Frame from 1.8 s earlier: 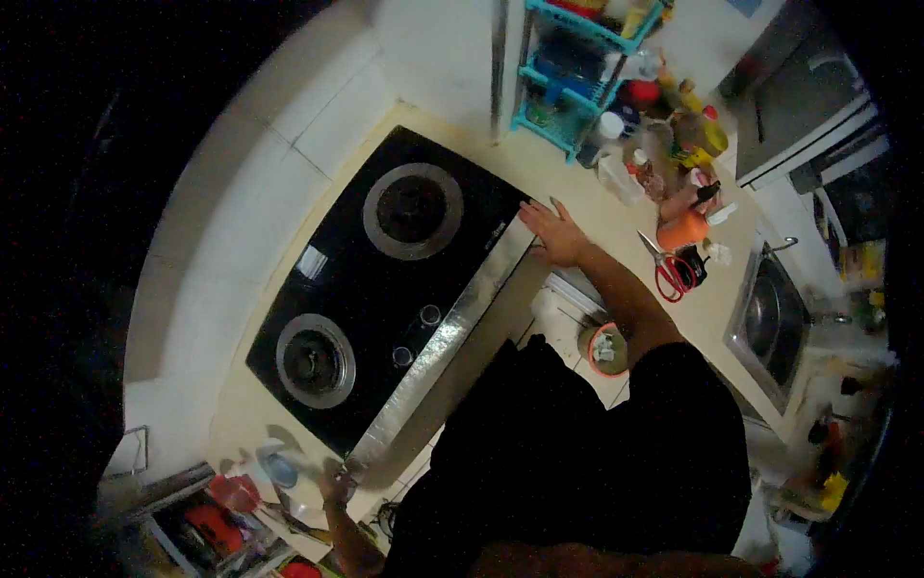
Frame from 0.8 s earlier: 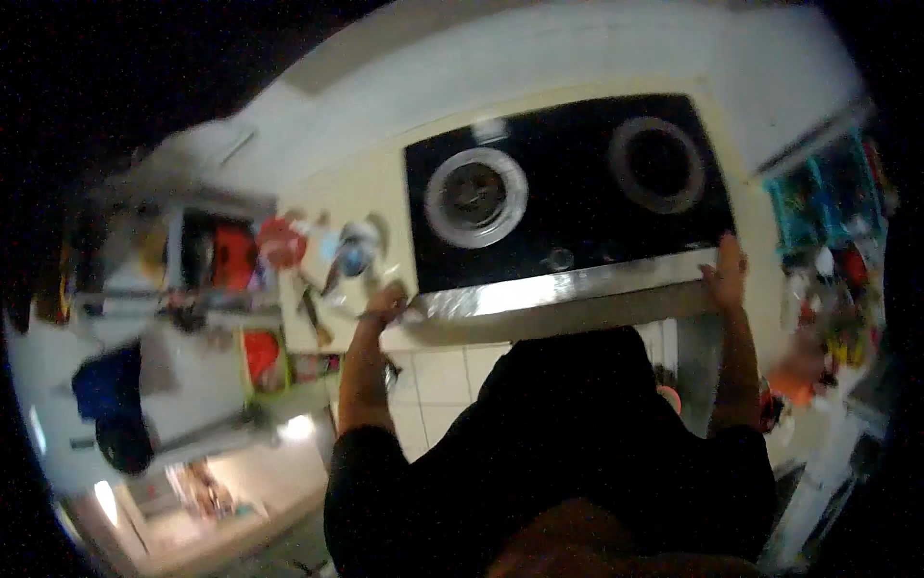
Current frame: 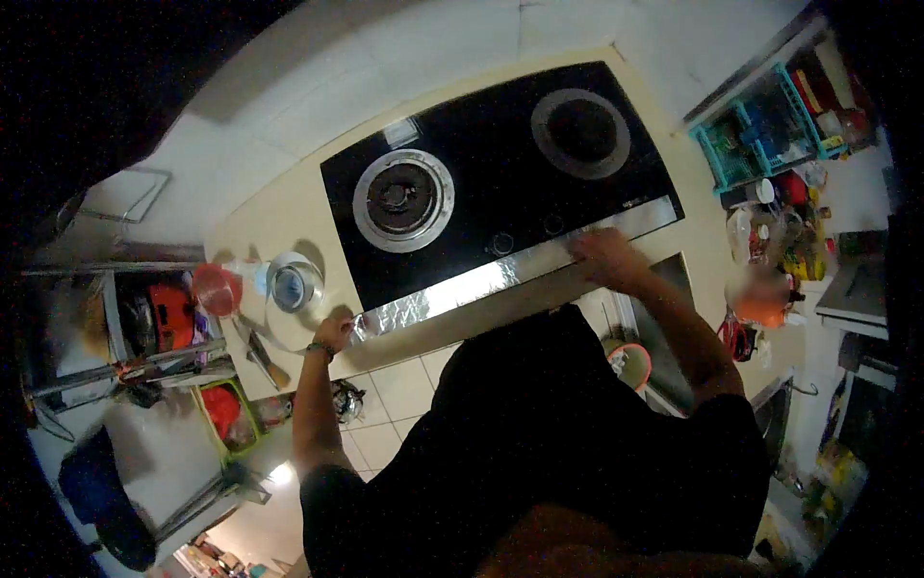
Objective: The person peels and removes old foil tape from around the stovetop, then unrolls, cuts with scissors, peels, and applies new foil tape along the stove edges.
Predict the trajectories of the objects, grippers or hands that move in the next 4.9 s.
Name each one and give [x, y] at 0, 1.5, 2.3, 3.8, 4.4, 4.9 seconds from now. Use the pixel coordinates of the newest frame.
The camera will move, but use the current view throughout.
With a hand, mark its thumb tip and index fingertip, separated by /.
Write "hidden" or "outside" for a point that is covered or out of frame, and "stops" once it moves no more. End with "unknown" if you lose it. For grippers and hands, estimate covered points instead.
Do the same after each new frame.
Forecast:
long strip of foil tape: [508, 272] [564, 252] [599, 245] [619, 232] [676, 223] [605, 245]
left hand: [351, 326]/[350, 324] [519, 307]/[525, 273] [533, 309]/[541, 268] [653, 244]/[670, 220] [660, 251]/[671, 228] [667, 233]/[664, 203]
right hand: [592, 276]/[575, 244] [656, 279]/[666, 257] [670, 241]/[684, 202] [679, 184]/[685, 167] [733, 343]/[744, 338] [738, 332]/[744, 327]

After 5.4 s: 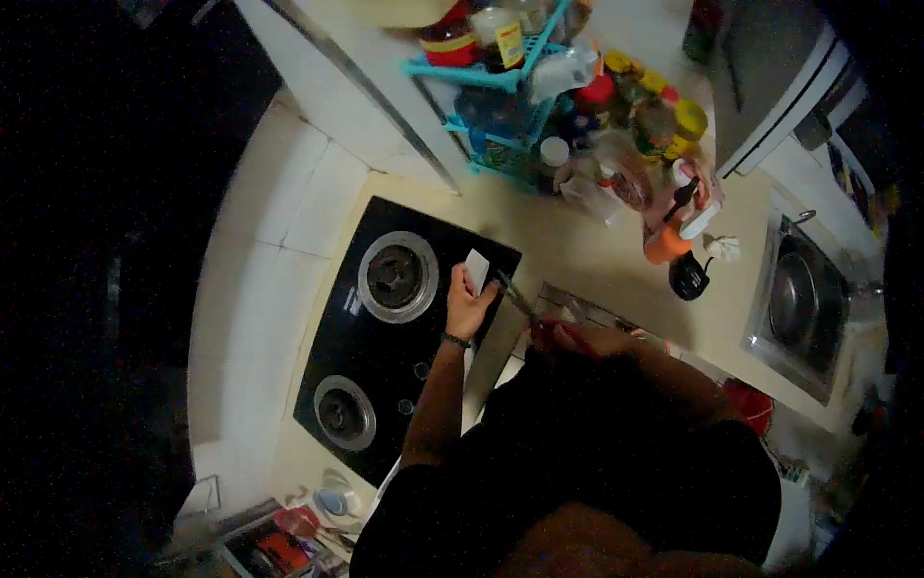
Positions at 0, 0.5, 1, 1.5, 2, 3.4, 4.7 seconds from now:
red-handled scissors: [531, 316] [521, 317] [525, 314] [520, 308] [532, 320] [623, 233] [623, 233]
long strip of foil tape: [474, 282] [464, 281] [481, 290] [414, 448] [415, 432] [440, 415] [430, 418]
left hand: [495, 282]/[474, 278] [485, 287]/[464, 285] [500, 299]/[478, 286] [495, 309]/[477, 277] [498, 318]/[485, 286] [542, 335]/[520, 304] [429, 422]/[410, 403]
right hand: [554, 339]/[530, 330] [526, 339]/[523, 340] [522, 355]/[518, 342] [539, 315]/[516, 335] [543, 307]/[512, 335] [560, 297]/[548, 287] [528, 273]/[532, 248]

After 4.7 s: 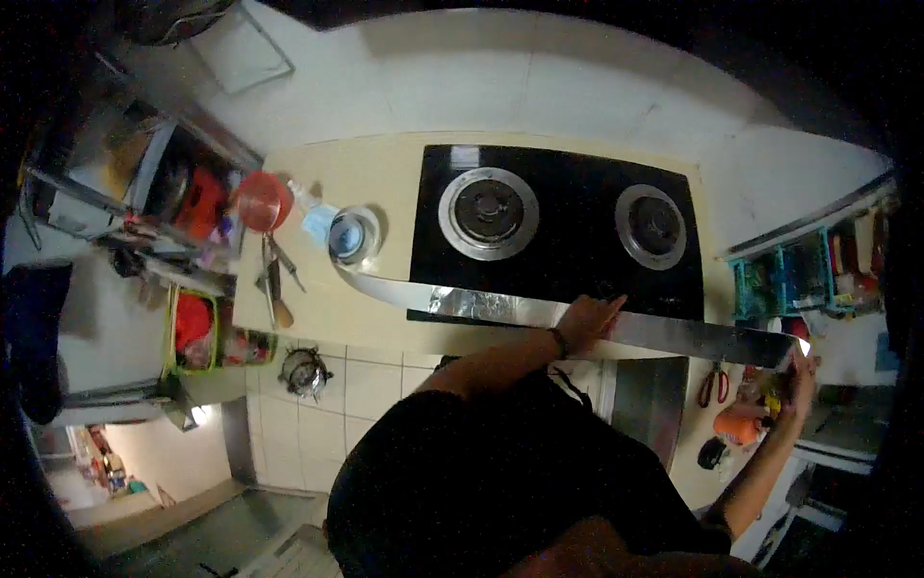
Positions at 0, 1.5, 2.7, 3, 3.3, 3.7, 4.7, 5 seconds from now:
red-handled scissors: [715, 380] [715, 380] [715, 380] [715, 378] [705, 377] [534, 410] [466, 364] [466, 362]
long strip of foil tape: [606, 321] [590, 308] [607, 299] [600, 295] [594, 293] [584, 295] [577, 298] [575, 297]
left hand: [609, 324]/[620, 297] [433, 309]/[427, 308] [450, 284]/[450, 278] [454, 288]/[450, 285] [458, 288]/[453, 283] [461, 288]/[458, 286] [448, 305]/[459, 300] [444, 310]/[457, 303]
right hand: [795, 351]/[790, 344] [754, 286]/[759, 279] [708, 392]/[714, 388] [718, 379]/[723, 373] [702, 388]/[711, 380] [519, 412]/[540, 388] [423, 352]/[432, 358] [428, 349]/[435, 349]

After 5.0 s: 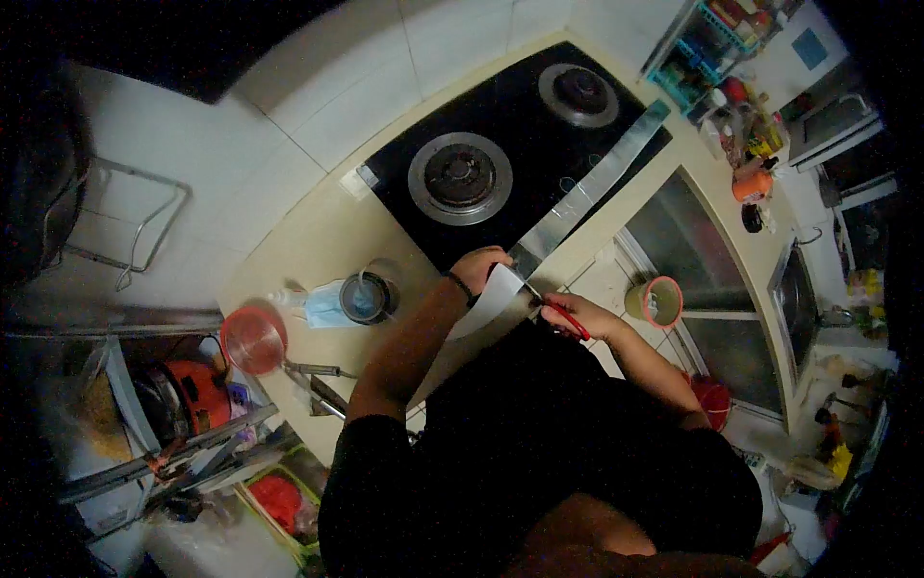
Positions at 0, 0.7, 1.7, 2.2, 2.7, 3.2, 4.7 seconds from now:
red-handled scissors: [550, 306] [550, 306] [553, 306] [552, 305] [551, 306] [549, 306] [709, 190]
left hand: [506, 281]/[509, 267] [508, 286]/[509, 270] [509, 284]/[511, 269] [509, 285]/[510, 269] [508, 286]/[510, 271] [508, 288]/[509, 274] [465, 244]/[461, 249]
right hand: [541, 311]/[537, 310] [540, 310]/[535, 306] [545, 315]/[540, 308] [543, 310]/[540, 303] [542, 310]/[542, 314] [539, 311]/[544, 315] [707, 192]/[718, 191]

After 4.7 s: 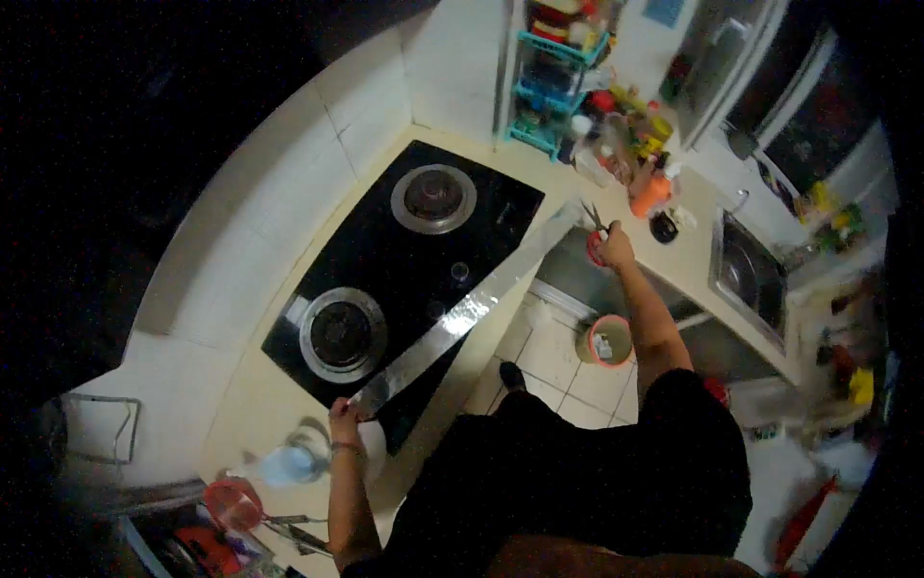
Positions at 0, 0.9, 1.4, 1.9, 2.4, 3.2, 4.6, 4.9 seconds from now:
red-handled scissors: [598, 234] [609, 204] stops
long strip of foil tape: [474, 306] [487, 363] [511, 331] [477, 320] [435, 354] [437, 367] [339, 294] [382, 269]
roll of foil tape: [308, 452] [308, 452] [303, 452] [294, 488] stops
white backing paper strip: hidden hidden hidden hidden hidden hidden [277, 449] [257, 476]
left hand: [357, 403]/[354, 408] [377, 399]/[372, 396] [328, 450]/[298, 438] [307, 497]/[281, 481] [348, 403]/[322, 389] [347, 370]/[338, 370] [206, 542]/[205, 524] outside
right hand: [594, 241]/[609, 230] [436, 358]/[416, 349] [457, 380]/[453, 381] [414, 333]/[429, 330] [356, 426]/[326, 414] [397, 391]/[375, 379] [425, 118]/[421, 110] [485, 75]/[483, 65]

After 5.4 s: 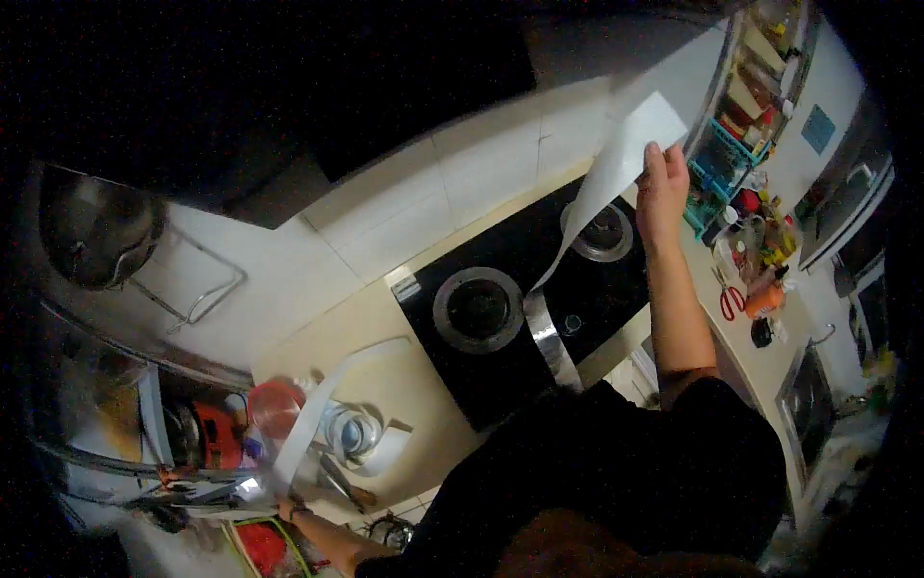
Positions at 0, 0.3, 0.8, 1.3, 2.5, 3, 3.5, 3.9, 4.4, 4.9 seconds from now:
long strip of foil tape: [556, 264] [555, 280] [515, 342] [535, 314] [598, 352] [585, 350] [594, 352] [592, 354] [587, 355] [538, 355]
left hand: [271, 494]/[271, 496] [304, 483]/[303, 484] [401, 364]/[385, 336] [447, 358]/[437, 365] [531, 344]/[524, 337] [518, 345]/[504, 333] [528, 354]/[494, 329] [535, 357]/[501, 330] [530, 355]/[496, 329] [487, 371]/[445, 345]
right hand: [653, 143]/[648, 139] [665, 118]/[658, 110] [442, 327]/[441, 313] [468, 349]/[475, 350] [542, 339]/[536, 342] [526, 330]/[521, 330] [537, 346]/[523, 330] [540, 341]/[533, 336] [534, 336]/[526, 333] [544, 391]/[507, 311]

